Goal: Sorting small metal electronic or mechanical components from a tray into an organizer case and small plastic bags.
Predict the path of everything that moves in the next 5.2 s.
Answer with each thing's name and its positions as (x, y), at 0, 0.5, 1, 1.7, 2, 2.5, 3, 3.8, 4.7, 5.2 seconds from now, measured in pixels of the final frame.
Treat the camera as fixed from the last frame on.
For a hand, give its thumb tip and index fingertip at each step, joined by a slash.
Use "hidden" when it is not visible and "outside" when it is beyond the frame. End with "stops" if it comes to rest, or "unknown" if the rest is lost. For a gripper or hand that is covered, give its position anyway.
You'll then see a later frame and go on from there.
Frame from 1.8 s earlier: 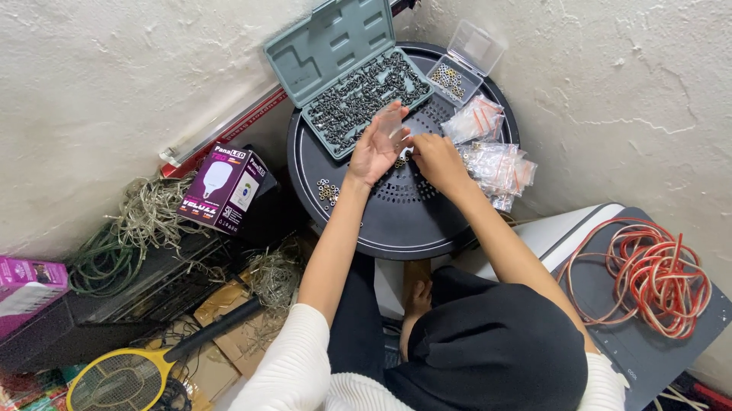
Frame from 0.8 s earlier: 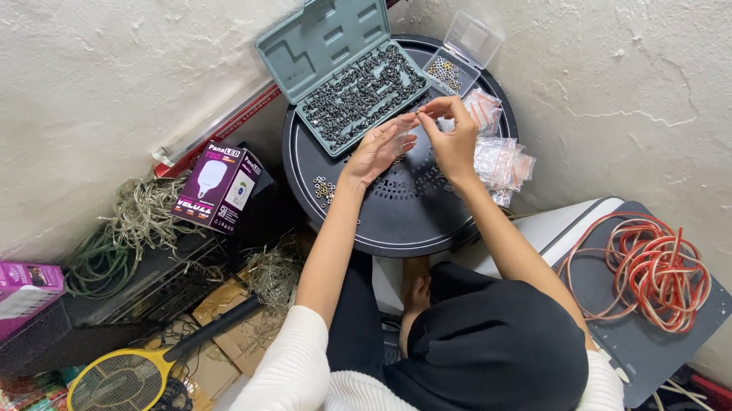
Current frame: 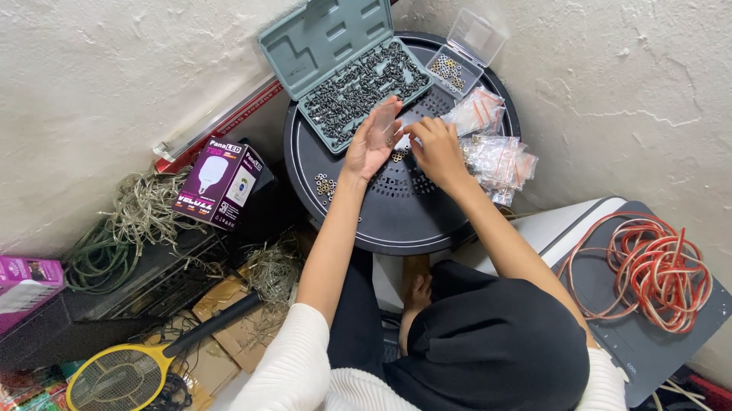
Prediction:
small clear zip bag: (382, 126) (380, 125) (395, 130) (386, 124) (385, 127) (388, 128) (399, 133) (382, 124) (384, 126) (393, 129)
left hand: (373, 110)/(394, 98) (367, 108)/(388, 94) (387, 117)/(404, 105) (376, 111)/(394, 98) (376, 111)/(394, 98) (379, 112)/(398, 99) (395, 123)/(409, 113) (369, 111)/(389, 95) (372, 111)/(392, 97) (384, 113)/(402, 102)
right hand: (413, 141)/(405, 134) (413, 151)/(410, 149) (422, 121)/(426, 113) (411, 145)/(409, 139) (408, 159)/(410, 152) (410, 155)/(411, 148) (408, 113)/(415, 105) (406, 152)/(406, 150) (417, 154)/(415, 152) (426, 112)/(438, 115)

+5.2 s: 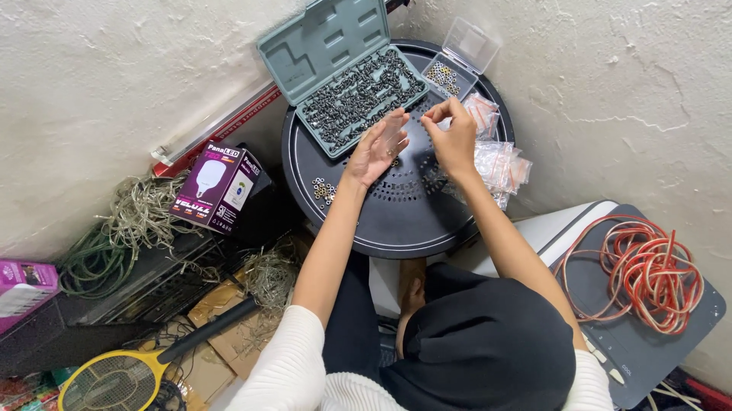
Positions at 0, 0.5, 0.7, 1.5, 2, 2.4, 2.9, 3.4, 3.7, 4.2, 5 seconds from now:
small clear zip bag: (391, 136) (389, 136) (378, 131) (383, 133) (397, 143) (378, 130) (378, 131) (383, 133) (392, 138) (376, 133) (390, 139)
small bunch of metal nuts: (396, 163) (396, 163) (396, 163) (396, 163) (396, 163) (396, 163) (392, 164) (389, 147) (390, 153) (380, 147) (390, 153)
left hand: (382, 121)/(400, 110) (379, 121)/(398, 110) (365, 117)/(385, 103) (370, 119)/(389, 105) (394, 130)/(410, 122) (364, 117)/(383, 103) (364, 118)/(384, 103) (373, 120)/(391, 107) (385, 124)/(400, 113) (365, 118)/(383, 105) (384, 125)/(399, 115)
right hand: (424, 120)/(435, 122) (421, 118)/(424, 112) (410, 141)/(409, 137) (404, 158)/(406, 154) (411, 122)/(414, 118) (401, 158)/(401, 155) (399, 166)/(401, 163) (404, 166)/(405, 157) (418, 122)/(432, 126) (402, 150)/(399, 145) (419, 124)/(422, 124)

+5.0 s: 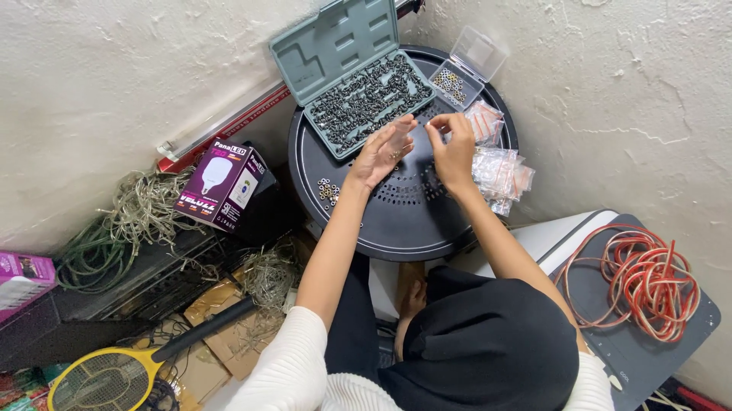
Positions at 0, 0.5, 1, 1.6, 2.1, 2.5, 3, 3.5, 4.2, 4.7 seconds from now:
small clear zip bag: (398, 140) (382, 133) (385, 134) (393, 136) (400, 141) (391, 136) stops
left hand: (393, 126)/(408, 117) (372, 119)/(391, 107) (376, 120)/(394, 108) (383, 121)/(399, 110) (393, 130)/(408, 119) (381, 123)/(395, 113) stops
right hand: (427, 126)/(430, 126) (404, 152)/(407, 146) (398, 165)/(400, 162) (409, 148)/(417, 133) (404, 130)/(407, 118) (408, 133)/(412, 119) (386, 232)/(379, 233) (390, 239)/(382, 233) (384, 200)/(387, 194) (402, 173)/(405, 172)

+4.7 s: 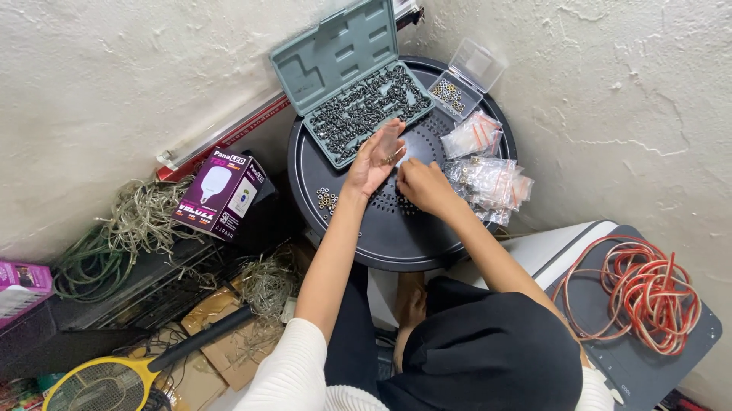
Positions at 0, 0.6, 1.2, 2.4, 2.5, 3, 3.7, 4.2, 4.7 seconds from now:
small clear zip bag: (387, 146) (393, 148) (386, 148) (415, 140) (415, 138) (416, 136) (414, 138) (414, 136) (418, 127)
small bunch of metal nuts: (391, 159) (391, 160) (386, 161) hidden hidden (411, 145) (403, 148) (399, 144) (413, 139)
left hand: (379, 131)/(395, 120) (384, 134)/(400, 124) (376, 131)/(394, 121) (416, 148)/(417, 141) (413, 146)/(412, 136) (406, 135)/(409, 138) (400, 138)/(402, 144) (394, 134)/(400, 133) (411, 146)/(406, 138)
right hand: (401, 183)/(404, 182) (422, 140)/(421, 137) (404, 176)/(408, 170) (430, 125)/(433, 127) (427, 124)/(439, 115) (415, 139)/(416, 138) (407, 144)/(409, 143) (406, 151)/(408, 145) (414, 146)/(422, 139)

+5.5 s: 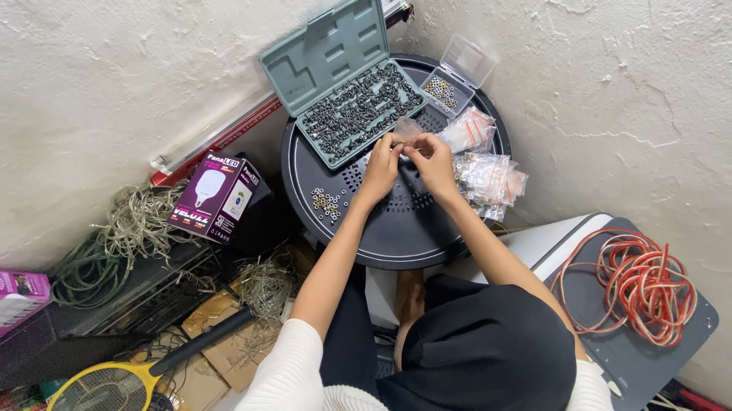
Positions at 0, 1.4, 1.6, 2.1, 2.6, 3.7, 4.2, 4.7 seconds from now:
small clear zip bag: (407, 135) (404, 151) (406, 151) (405, 152) (413, 147) (472, 175) (464, 174) (464, 174)
small bunch of metal nuts: (403, 145) (404, 158) (405, 160) (406, 160) (414, 157) (456, 177) hidden hidden
left hand: (402, 142)/(402, 145) (401, 135)/(406, 140) (402, 136)/(407, 141) (404, 139)/(405, 145) (412, 149)/(407, 143) (431, 178)/(444, 170) (412, 170)/(422, 166) (325, 193)/(326, 185)
right hand: (403, 148)/(407, 142) (415, 138)/(415, 139) (415, 139)/(416, 139) (411, 143)/(413, 143) (423, 135)/(422, 137) (473, 168)/(475, 165) (450, 144)/(452, 139) (378, 187)/(374, 183)

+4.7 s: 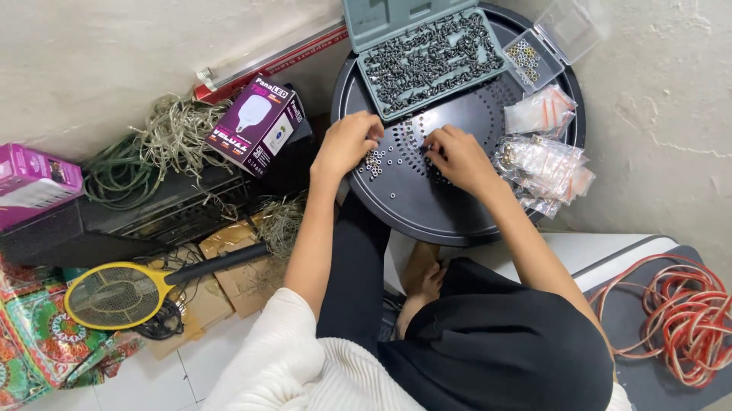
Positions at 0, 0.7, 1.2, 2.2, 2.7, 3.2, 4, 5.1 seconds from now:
cluster of silver and brass nuts: (374, 162) (370, 161) (368, 153) (368, 153) (372, 151) (370, 150) stops
left hand: (374, 147)/(377, 140) (363, 146)/(366, 140) (367, 169)/(368, 153) (386, 184)/(384, 154) (393, 193)/(387, 155) (388, 197)/(385, 160) (435, 168)/(435, 133) (453, 128)/(452, 119)
right hand: (432, 153)/(428, 148) (392, 167)/(379, 165) (393, 175)/(375, 165) (406, 163)/(390, 146) (409, 167)/(396, 156) (408, 163)/(403, 156) (473, 130)/(463, 127) (478, 131)/(469, 128)

